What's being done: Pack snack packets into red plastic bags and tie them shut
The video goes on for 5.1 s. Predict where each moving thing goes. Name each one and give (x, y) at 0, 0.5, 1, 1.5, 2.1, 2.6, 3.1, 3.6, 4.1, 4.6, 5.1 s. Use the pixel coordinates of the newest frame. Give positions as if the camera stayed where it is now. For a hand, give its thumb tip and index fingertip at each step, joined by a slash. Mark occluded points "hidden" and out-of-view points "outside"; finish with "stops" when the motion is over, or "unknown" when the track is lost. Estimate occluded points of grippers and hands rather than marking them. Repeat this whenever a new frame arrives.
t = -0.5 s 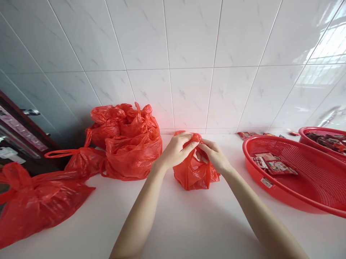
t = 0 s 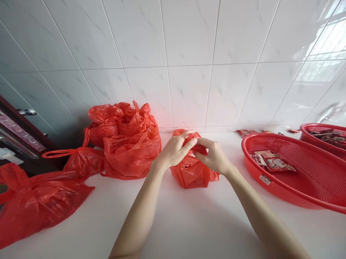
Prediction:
small filled red plastic bag: (192, 169) (192, 172) (195, 172) (190, 168) (189, 169) (191, 174) (195, 168) (193, 168) (195, 177) (200, 178) (203, 174)
left hand: (195, 137)/(197, 137) (191, 145)/(187, 155) (189, 146)/(195, 149) (188, 139)/(188, 146) (181, 139)/(182, 133) (183, 143)/(186, 137) (192, 137)/(194, 131) (203, 142)/(202, 135) (197, 135)/(193, 132) (199, 135)/(195, 134) (210, 152)/(210, 147)
right hand: (197, 152)/(191, 150) (196, 149)/(185, 143) (197, 150)/(192, 153) (192, 151)/(191, 149) (199, 162)/(198, 168) (214, 190)/(213, 198) (208, 142)/(210, 145) (195, 157)/(195, 140) (188, 166)/(186, 168) (192, 163)/(189, 168) (196, 157)/(196, 158)

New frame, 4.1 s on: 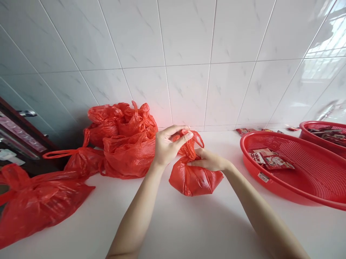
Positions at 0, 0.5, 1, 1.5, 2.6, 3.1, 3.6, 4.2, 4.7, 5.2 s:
small filled red plastic bag: (194, 176) (199, 176) (201, 173) (205, 183) hidden (79, 170) stops
large red bag of spare bags: (130, 154) (130, 154) (130, 154) (130, 154) (130, 154) (130, 154) (130, 154) (136, 154) (141, 155) (147, 154)
left hand: (194, 134)/(191, 131) (197, 134)/(193, 133) (207, 151)/(208, 146) (198, 161)/(206, 156) unknown
right hand: (186, 164)/(184, 166) (191, 162)/(188, 167) (194, 156)/(194, 156) (188, 166)/(192, 168) (240, 146)/(231, 140) (230, 150)/(223, 145) (228, 156)/(221, 149) (221, 161)/(213, 153) (208, 169)/(200, 159) (175, 185)/(161, 168)

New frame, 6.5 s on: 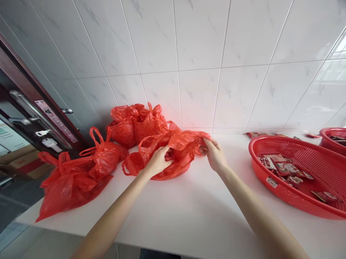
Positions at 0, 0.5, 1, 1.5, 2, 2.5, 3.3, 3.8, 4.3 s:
large red bag of spare bags: (161, 155) (153, 146) (149, 146) stops
thin red plastic bag: (188, 142) (222, 113) (217, 140) (201, 150) (198, 158) (195, 159) (210, 174) (204, 171) (197, 168)
left hand: (172, 159)/(175, 147) (160, 149)/(165, 141) (179, 137)/(179, 135) (178, 129)/(177, 134) (185, 138)/(184, 138) (188, 145)/(189, 144) (200, 167)/(192, 172) (184, 182)/(186, 173) (189, 177)/(193, 177)
right hand: (202, 136)/(203, 145) (246, 115)/(241, 122) (230, 123)/(230, 130) (218, 137)/(227, 139) (206, 155)/(211, 158) (196, 174)/(190, 164) (223, 174)/(202, 170) (230, 168)/(209, 159) (212, 171)/(205, 176)

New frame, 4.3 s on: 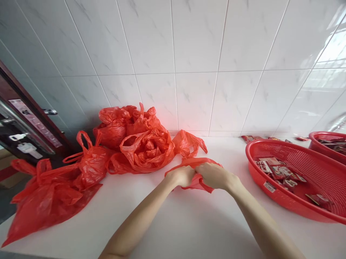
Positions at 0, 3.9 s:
thin red plastic bag: (195, 174) (210, 200)
left hand: (186, 185)/(191, 184) (186, 163)/(185, 171)

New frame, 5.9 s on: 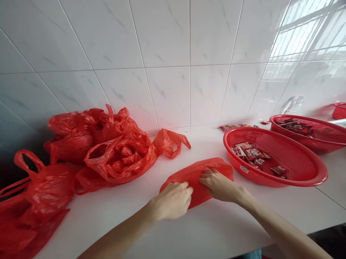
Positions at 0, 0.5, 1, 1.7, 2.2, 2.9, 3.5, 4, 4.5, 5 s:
thin red plastic bag: (197, 181) (196, 184) (198, 177) (200, 179) (197, 175) stops
handful of snack packets: hidden hidden hidden hidden hidden hidden (262, 160) (276, 162) (269, 167) (263, 159)
left hand: (188, 192)/(188, 202) (183, 195)/(184, 172) (192, 190)/(193, 172) (191, 193)/(192, 169) (186, 179)/(189, 169) (190, 190)/(197, 183) (191, 189)/(197, 187) (190, 188)/(196, 187) (190, 188)/(195, 190) (190, 188)/(195, 191)
right hand: (206, 185)/(207, 193) (211, 197)/(208, 186) (208, 183)/(208, 176) (214, 193)/(207, 171) (216, 180)/(208, 168) unknown

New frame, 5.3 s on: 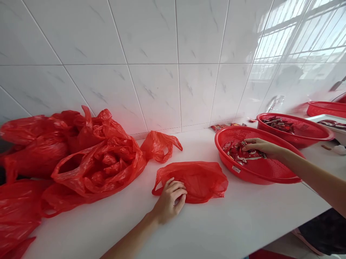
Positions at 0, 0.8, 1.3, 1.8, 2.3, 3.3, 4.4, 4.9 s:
handful of snack packets: (249, 153) (246, 150) (199, 170) (192, 178) (191, 182) stops
left hand: (183, 194)/(188, 196) (183, 194)/(188, 195) (187, 201)/(192, 199) (187, 199)/(188, 204) (184, 196)/(186, 201) (181, 192)/(186, 188) (183, 194)/(190, 188) (180, 190)/(187, 186)
right hand: (240, 150)/(240, 149) (234, 146)/(236, 147) (190, 172)/(194, 171) (190, 167)/(186, 168) (197, 172)/(187, 173) (198, 168)/(199, 174) (201, 169)/(197, 172) (201, 169)/(199, 173)

